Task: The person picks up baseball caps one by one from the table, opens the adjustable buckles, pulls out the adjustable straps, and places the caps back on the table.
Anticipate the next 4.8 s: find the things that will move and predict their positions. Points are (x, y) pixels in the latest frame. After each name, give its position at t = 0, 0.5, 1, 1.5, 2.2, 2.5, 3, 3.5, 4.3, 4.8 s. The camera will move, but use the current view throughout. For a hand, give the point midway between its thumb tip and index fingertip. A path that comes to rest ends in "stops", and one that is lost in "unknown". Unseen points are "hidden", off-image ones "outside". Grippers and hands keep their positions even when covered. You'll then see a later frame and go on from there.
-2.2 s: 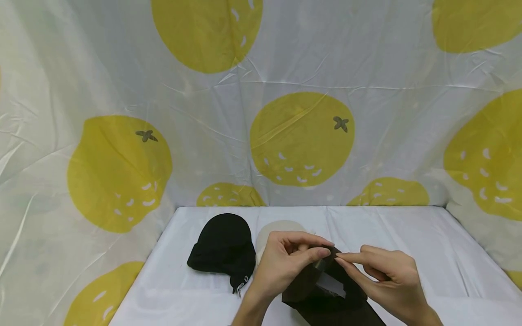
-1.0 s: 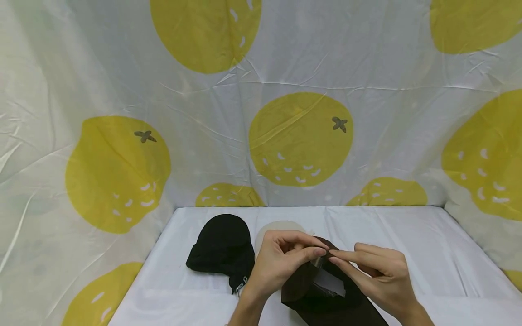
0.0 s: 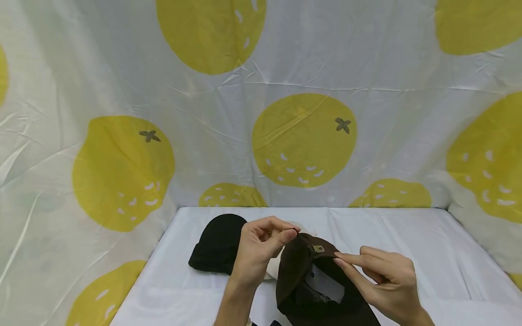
dark brown baseball cap: (320, 283) (326, 283) (338, 278) (352, 271) (355, 271) (354, 271) (352, 270) (346, 270) (334, 266) (337, 272)
left hand: (292, 233) (295, 233) (299, 235) (320, 240) (341, 249) (343, 251) (337, 243) (327, 235) (327, 241) (330, 244)
right hand: (334, 265) (340, 262) (350, 251) (369, 239) (371, 237) (369, 238) (365, 240) (363, 246) (354, 246) (355, 249)

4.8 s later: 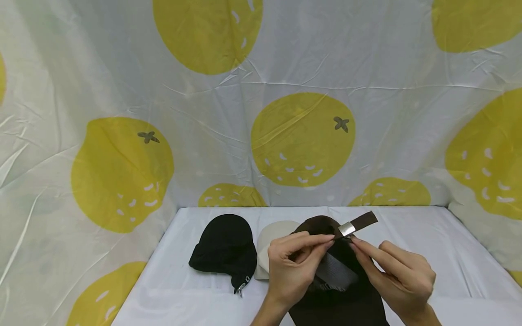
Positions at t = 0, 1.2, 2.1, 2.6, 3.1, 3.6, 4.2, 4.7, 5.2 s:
dark brown baseball cap: (334, 271) (336, 271) (343, 273) (347, 274) (345, 271) (338, 268) (341, 272) (350, 274) (349, 277)
left hand: (328, 243) (332, 244) (334, 246) (330, 245) (317, 240) (304, 233) (308, 237) (331, 288) (329, 295)
right hand: (352, 248) (350, 251) (353, 250) (361, 242) (370, 231) (369, 232) (367, 235) (362, 238) (359, 244)

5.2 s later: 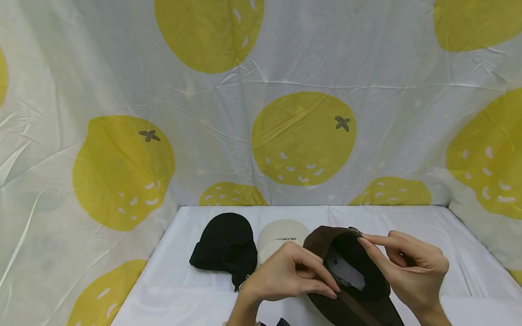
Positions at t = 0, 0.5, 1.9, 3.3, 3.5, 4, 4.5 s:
dark brown baseball cap: (350, 275) (345, 279) (370, 278) (374, 281) (366, 280) (339, 277) (348, 281)
left hand: (330, 293) (308, 240) (311, 246) (320, 258) (316, 253) (313, 241) (321, 247)
right hand: (360, 242) (363, 249) (409, 244) (408, 244) (405, 252) (385, 293) (357, 253)

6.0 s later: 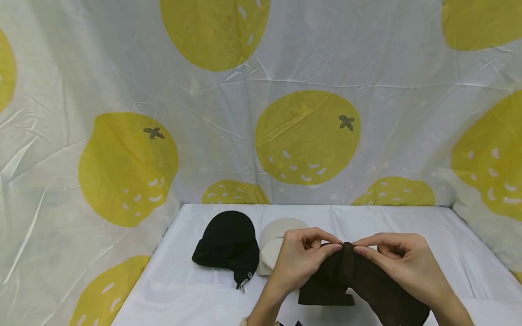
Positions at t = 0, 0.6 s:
dark brown baseball cap: (364, 281) (385, 265)
left hand: (338, 248) (363, 231)
right hand: (354, 250) (378, 231)

